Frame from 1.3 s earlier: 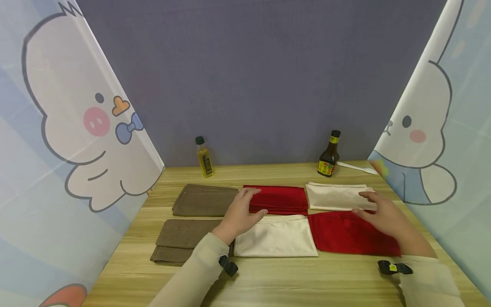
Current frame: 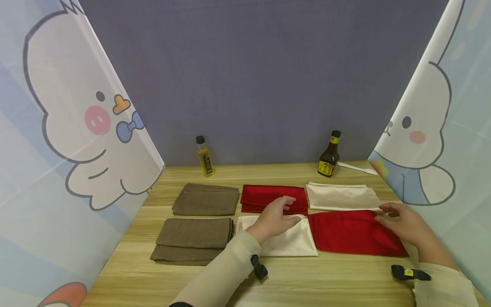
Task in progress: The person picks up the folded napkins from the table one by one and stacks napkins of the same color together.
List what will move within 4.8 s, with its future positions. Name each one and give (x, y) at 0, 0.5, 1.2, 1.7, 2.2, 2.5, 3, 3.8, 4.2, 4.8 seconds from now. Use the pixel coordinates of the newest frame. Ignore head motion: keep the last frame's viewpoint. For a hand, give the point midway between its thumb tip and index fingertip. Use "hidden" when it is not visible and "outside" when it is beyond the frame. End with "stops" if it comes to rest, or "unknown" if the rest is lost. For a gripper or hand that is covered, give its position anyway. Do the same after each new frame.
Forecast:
left hand: (300, 212) (307, 216) (314, 222) (316, 222) (318, 223) (318, 223) (320, 222) (325, 225) (326, 224) (328, 222)
right hand: (383, 218) (382, 223) (385, 226) (384, 225) (387, 229) (387, 228) (389, 224) (390, 220) (391, 218) (393, 215)

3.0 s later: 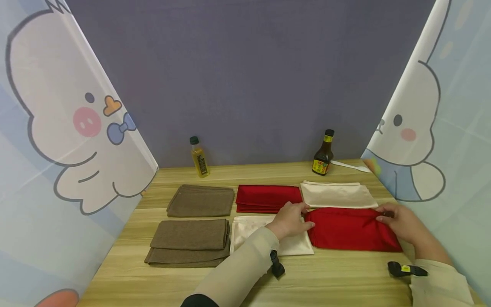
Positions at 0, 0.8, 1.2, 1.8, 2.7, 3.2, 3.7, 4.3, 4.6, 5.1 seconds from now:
red satin napkin: (350, 229) (351, 228) (351, 227) (352, 225) (353, 218) (351, 214) (349, 210) (340, 204) (332, 199) (317, 193)
left hand: (315, 220) (320, 223) (321, 223) (323, 220) (327, 215) (327, 212) (324, 207) (312, 198) (304, 193) (287, 185)
right hand: (382, 221) (383, 217) (384, 216) (386, 212) (392, 204) (392, 202) (390, 198) (380, 190) (372, 186) (354, 180)

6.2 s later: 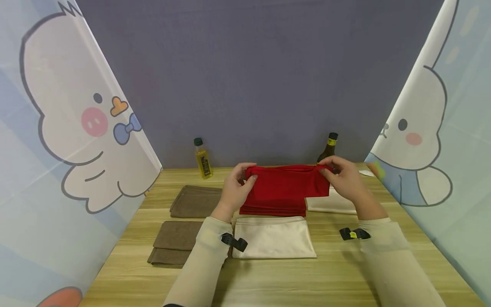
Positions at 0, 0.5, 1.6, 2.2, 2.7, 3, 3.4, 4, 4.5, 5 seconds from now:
red satin napkin: (287, 182) (277, 181) (272, 183) (271, 188) (271, 190) (272, 192) stops
left hand: (257, 172) (245, 170) (241, 172) (241, 176) (241, 178) (242, 180) (243, 182) (246, 188) stops
right hand: (323, 169) (311, 169) (303, 171) (300, 178) (298, 181) (298, 184) (297, 186) (297, 185) (299, 185) (298, 190)

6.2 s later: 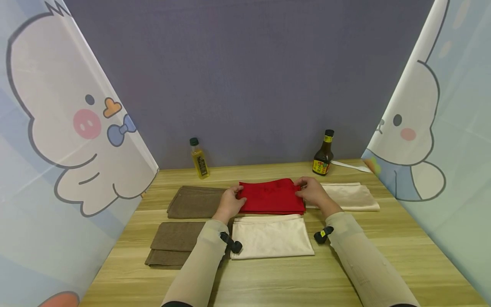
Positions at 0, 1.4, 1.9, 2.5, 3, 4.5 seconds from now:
left hand: (244, 195) (244, 194) (248, 196) (243, 211) (239, 218) (242, 230)
right hand: (296, 192) (297, 194) (300, 200) (302, 209) (304, 215) (305, 227)

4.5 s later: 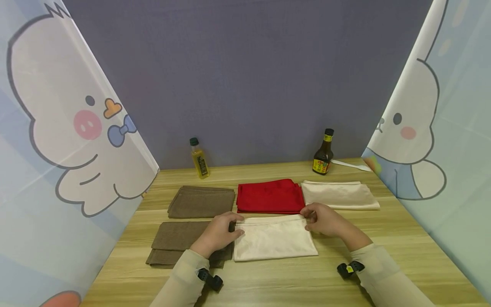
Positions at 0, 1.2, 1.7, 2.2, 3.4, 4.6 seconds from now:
cream satin napkin: (275, 238) (278, 242) (278, 243) (278, 242) (275, 232) (276, 224)
left hand: (243, 230) (246, 236) (247, 237) (247, 237) (246, 225) (244, 219)
right hand: (305, 226) (305, 232) (305, 233) (307, 234) (305, 224) (304, 206)

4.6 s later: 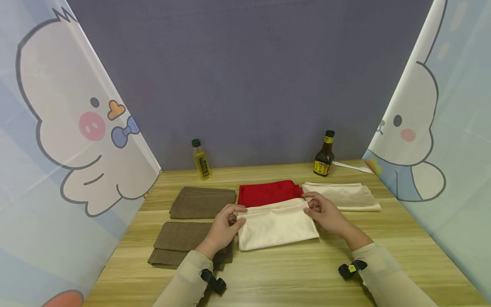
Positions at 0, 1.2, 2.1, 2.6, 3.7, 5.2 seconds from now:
cream satin napkin: (277, 224) (281, 221) (284, 216) (288, 211) (299, 198) (314, 198)
left hand: (245, 219) (247, 221) (249, 213) (253, 209) (265, 195) (284, 195)
right hand: (305, 206) (309, 204) (312, 199) (316, 194) (326, 179) (344, 183)

